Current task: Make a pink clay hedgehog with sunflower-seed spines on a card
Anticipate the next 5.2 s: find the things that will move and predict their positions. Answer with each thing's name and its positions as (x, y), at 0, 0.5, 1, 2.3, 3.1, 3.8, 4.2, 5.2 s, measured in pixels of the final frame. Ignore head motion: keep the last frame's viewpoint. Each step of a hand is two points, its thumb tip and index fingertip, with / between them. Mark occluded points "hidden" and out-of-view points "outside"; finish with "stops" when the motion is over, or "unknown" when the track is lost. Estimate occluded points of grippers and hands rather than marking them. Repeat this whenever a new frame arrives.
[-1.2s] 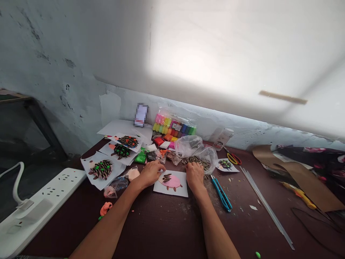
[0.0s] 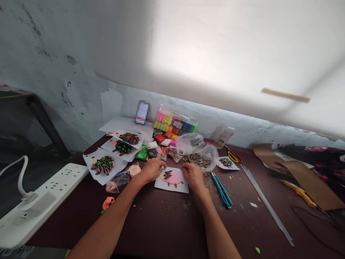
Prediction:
striped sunflower seed: (182, 168) (169, 176) (167, 177) (167, 178) hidden hidden hidden hidden
striped sunflower seed: hidden hidden hidden hidden hidden hidden (183, 157) (173, 171)
right hand: (185, 168)/(182, 169) (172, 176)/(170, 178) (170, 178)/(168, 182) (169, 178)/(167, 182) (184, 161)/(183, 160) (183, 160)/(182, 160) (184, 160)/(182, 160) (178, 170)/(174, 172)

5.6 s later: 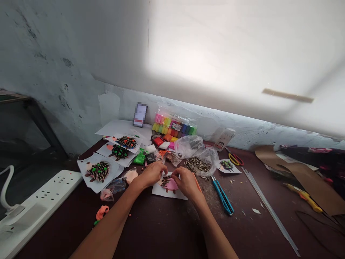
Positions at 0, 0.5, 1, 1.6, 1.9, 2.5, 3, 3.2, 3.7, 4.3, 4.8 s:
striped sunflower seed: hidden hidden hidden hidden hidden hidden (177, 168) (174, 172) (173, 175) stops
right hand: (174, 175)/(171, 177) (173, 176)/(171, 178) (173, 176)/(171, 177) (178, 173)/(170, 172) (187, 167)/(184, 163) (185, 164)/(185, 165) (180, 170)/(174, 169) (178, 173)/(175, 174) (178, 174)/(174, 176) (176, 174)/(173, 177) (175, 174)/(172, 178)

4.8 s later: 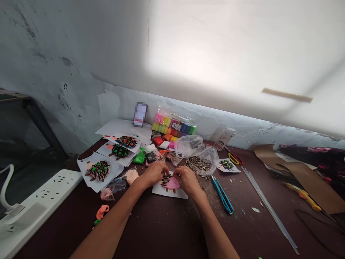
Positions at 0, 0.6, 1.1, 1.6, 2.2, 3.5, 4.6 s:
striped sunflower seed: hidden hidden hidden hidden hidden (179, 163) (172, 176)
right hand: (176, 174)/(172, 178) (175, 174)/(172, 176) (186, 169)/(183, 169) (187, 164)/(186, 164) (190, 163)/(188, 164) (183, 167)/(178, 165) (177, 176)/(174, 177)

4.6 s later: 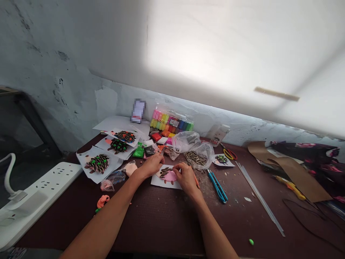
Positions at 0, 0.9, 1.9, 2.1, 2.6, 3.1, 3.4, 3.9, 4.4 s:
striped sunflower seed: hidden hidden hidden hidden (188, 157) (172, 170) (171, 171) stops
right hand: (175, 169)/(172, 170) (173, 170)/(169, 171) (188, 164)/(185, 162) (188, 164)/(185, 163) (186, 160)/(184, 161) (176, 170)/(174, 171) (175, 171)/(172, 173) stops

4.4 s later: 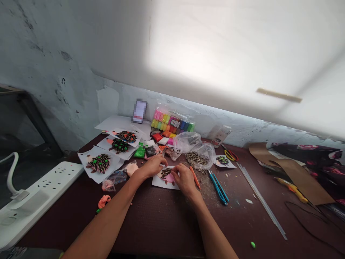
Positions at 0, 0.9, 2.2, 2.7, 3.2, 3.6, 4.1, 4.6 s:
striped sunflower seed: hidden hidden hidden (176, 168) (171, 173) stops
right hand: (174, 172)/(171, 174) (188, 166)/(184, 166) (191, 159)/(189, 160) (179, 169)/(176, 169) (175, 174)/(172, 176) (174, 174)/(171, 176) stops

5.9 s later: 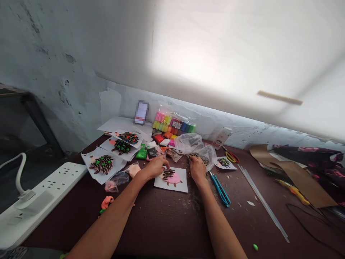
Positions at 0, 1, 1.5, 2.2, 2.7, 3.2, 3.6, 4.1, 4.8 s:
left hand: (162, 168)/(168, 169) (161, 168)/(167, 169) (162, 166)/(168, 165) (162, 164)/(164, 163) (161, 164)/(163, 164) (160, 163)/(165, 162) (160, 162)/(163, 163) stops
right hand: (192, 161)/(189, 159) (184, 168)/(181, 168) (181, 171)/(177, 171) stops

